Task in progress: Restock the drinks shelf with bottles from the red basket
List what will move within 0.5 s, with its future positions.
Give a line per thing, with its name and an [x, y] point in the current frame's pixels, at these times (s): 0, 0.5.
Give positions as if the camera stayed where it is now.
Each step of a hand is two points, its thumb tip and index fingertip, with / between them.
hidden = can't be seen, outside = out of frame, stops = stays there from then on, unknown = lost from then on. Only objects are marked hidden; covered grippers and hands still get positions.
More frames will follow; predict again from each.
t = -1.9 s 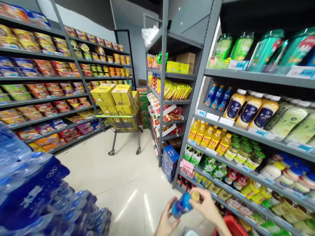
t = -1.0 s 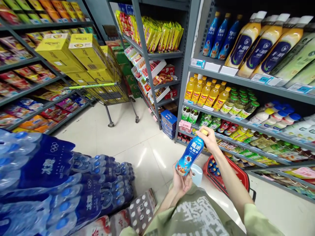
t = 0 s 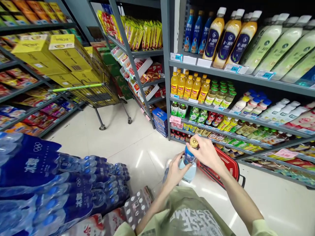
blue drink bottle with gold cap: [190, 153] [182, 107]
left hand: [190, 163]/[186, 151] [182, 114]/[180, 108]
right hand: [187, 143]/[193, 144] [184, 104]/[187, 101]

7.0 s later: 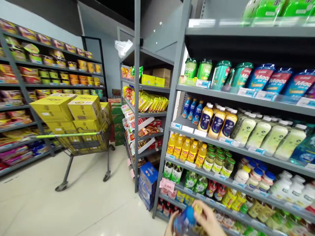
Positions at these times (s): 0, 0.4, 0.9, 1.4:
blue drink bottle with gold cap: [186, 220] [202, 185] [198, 190] [194, 192]
left hand: [186, 224]/[181, 209] [197, 216]/[188, 193] [180, 213]/[197, 224] [175, 211]/[194, 215]
right hand: [193, 214]/[190, 207] [213, 157]/[210, 160] [203, 160]/[207, 163] [196, 158]/[203, 163]

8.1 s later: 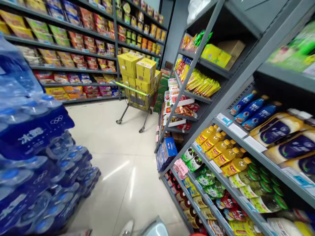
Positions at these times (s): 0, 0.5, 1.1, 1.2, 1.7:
blue drink bottle with gold cap: hidden [161, 210] [191, 202] [189, 202] [186, 201]

